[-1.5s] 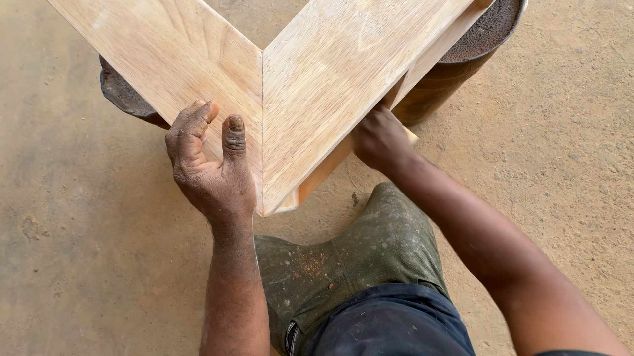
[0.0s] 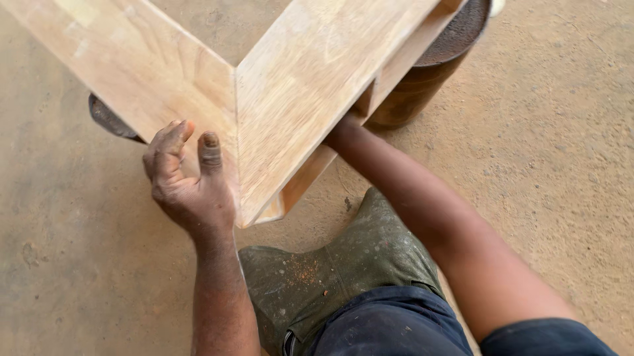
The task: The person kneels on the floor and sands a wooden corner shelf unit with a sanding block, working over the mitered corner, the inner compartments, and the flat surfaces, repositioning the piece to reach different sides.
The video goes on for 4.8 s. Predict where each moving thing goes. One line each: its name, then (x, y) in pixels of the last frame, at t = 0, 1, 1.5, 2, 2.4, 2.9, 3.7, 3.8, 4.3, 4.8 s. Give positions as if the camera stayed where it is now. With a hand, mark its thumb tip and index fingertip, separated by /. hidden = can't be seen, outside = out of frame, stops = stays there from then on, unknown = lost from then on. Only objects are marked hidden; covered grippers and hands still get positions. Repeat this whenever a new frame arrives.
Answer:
folded yellow sandpaper: hidden (400, 138) (407, 142) (383, 127) hidden hidden (329, 199) (353, 168) (380, 140) (438, 80)
left hand: (214, 134)/(192, 128) (233, 127)/(213, 118) (228, 133)/(202, 123) (229, 130)/(205, 119) (228, 132)/(202, 122) (226, 128)/(202, 119) stops
right hand: (312, 121)/(303, 97) (339, 128)/(339, 117) (341, 134)/(344, 114) (325, 126)/(325, 102) (296, 91)/(288, 75) (393, 173)/(395, 155) (326, 194)/(296, 180) (346, 182)/(316, 165) (367, 154)/(343, 145) (401, 102)/(369, 87)

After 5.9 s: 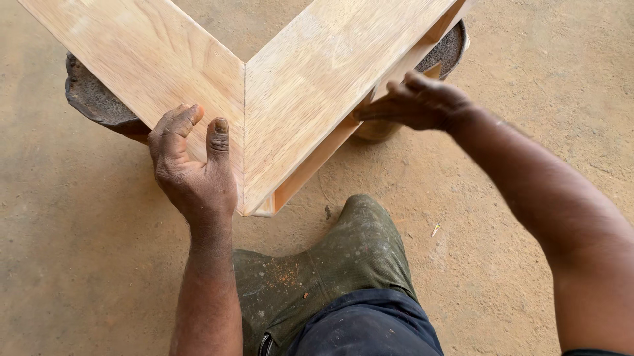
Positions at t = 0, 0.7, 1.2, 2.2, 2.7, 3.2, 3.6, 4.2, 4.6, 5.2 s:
folded yellow sandpaper: (421, 79) (388, 129) hidden hidden (348, 153) (344, 156) (344, 156) (341, 166) (338, 174) (343, 191)
left hand: (225, 121)/(198, 111) (224, 119)/(199, 110) (233, 115)/(211, 106) (232, 114)/(210, 101) (204, 99)/(210, 71) (225, 79)/(221, 57) (215, 70)/(228, 64) (148, 84)/(157, 87) (200, 62)/(180, 55) (199, 78)/(170, 66)
right hand: (380, 112)/(353, 113) (344, 142)/(326, 119) (300, 66)/(283, 35) (329, 211)/(310, 186) (294, 145)/(307, 113) (292, 143)/(301, 121) (291, 143)/(301, 117) (292, 143)/(302, 114) (287, 163)/(286, 141) (287, 181)/(283, 156)

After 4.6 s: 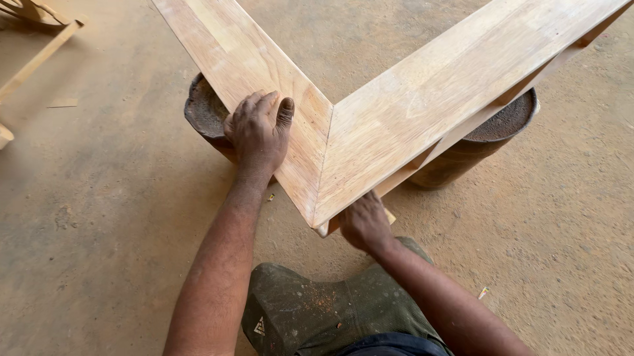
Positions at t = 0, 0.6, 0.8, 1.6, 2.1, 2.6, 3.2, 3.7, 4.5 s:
folded yellow sandpaper: (388, 216) (392, 233) (390, 234) (382, 235) (361, 242) (368, 241) (377, 184) (338, 211) hidden
left hand: (290, 103)/(273, 95) (286, 114)/(265, 102) (283, 114)/(263, 102) (282, 112)/(261, 101) (280, 114)/(260, 105) (277, 113)/(257, 105) (269, 120)/(253, 107) (268, 119)/(249, 110) (273, 119)/(250, 113)
right hand: (341, 197)/(344, 177) (340, 213)/(340, 189) (341, 166)/(342, 149) (351, 243)/(341, 212) (359, 237)/(338, 213) (347, 254)/(330, 224) (319, 180)/(328, 159) (328, 217)/(331, 199) (306, 180)/(301, 184)

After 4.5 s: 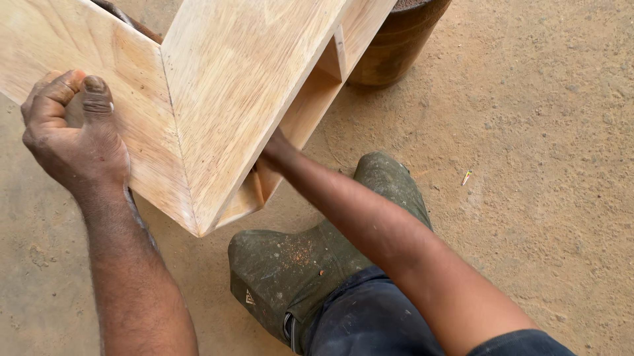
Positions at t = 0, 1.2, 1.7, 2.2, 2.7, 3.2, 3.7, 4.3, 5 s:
folded yellow sandpaper: hidden hidden (267, 194) (259, 186) (263, 192) (253, 181) (265, 194) (290, 219) hidden
left hand: (107, 80)/(83, 82) (108, 73)/(93, 78) (109, 74)/(100, 81) (114, 73)/(99, 80) (111, 76)/(99, 83) (112, 88)/(99, 100) (121, 97)/(105, 97) (124, 68)/(109, 73) (118, 70)/(99, 73)
right hand: (227, 132)/(232, 136) (243, 152)/(239, 145) (263, 195)/(257, 165) (249, 174)/(254, 151) (240, 169)/(244, 142) (238, 168)/(244, 142) (236, 155)/(240, 137) (275, 195)/(271, 171) (260, 98)/(249, 75)

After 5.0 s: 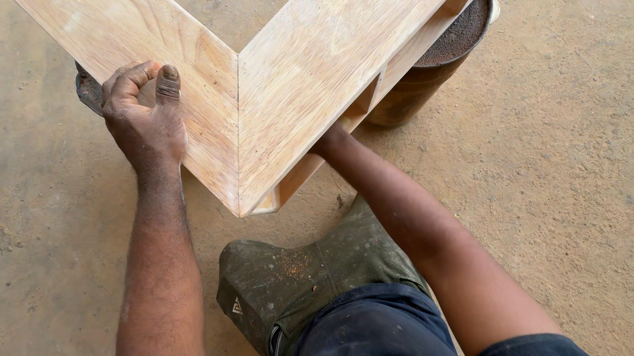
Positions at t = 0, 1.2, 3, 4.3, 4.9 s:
folded yellow sandpaper: hidden (319, 249) (293, 190) hidden hidden
left hand: (175, 72)/(155, 70) (312, 249)/(297, 218) (293, 172)/(294, 165) (300, 93)/(295, 86) (291, 62)/(293, 58)
right hand: (283, 119)/(276, 98) (339, 252)/(326, 233) (206, 4)/outside outside outside

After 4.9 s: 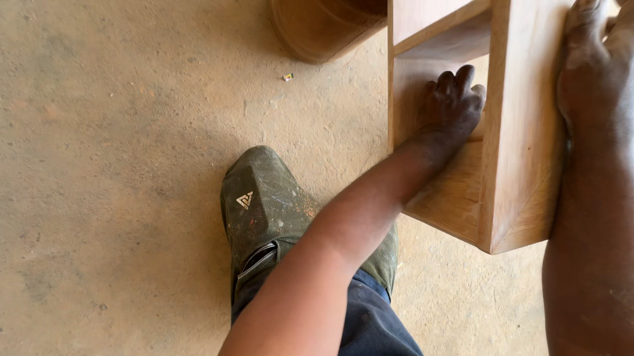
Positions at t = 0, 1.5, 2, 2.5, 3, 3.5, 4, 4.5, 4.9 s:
folded yellow sandpaper: hidden hidden (359, 216) (422, 207) (475, 131) (476, 123) hidden hidden hidden
left hand: (469, 105)/(469, 100) (414, 162)/(414, 153) (378, 200)/(379, 181) (421, 229)/(433, 193) (479, 144)/(467, 147) (473, 153)/(460, 158) (476, 161)/(474, 153) (512, 138)/(510, 126) (495, 176)/(496, 153)
right hand: (587, 16)/outside (572, 5)/outside (580, 11)/outside (586, 16)/outside (599, 16)/outside (599, 8)/outside outside (614, 5)/outside outside

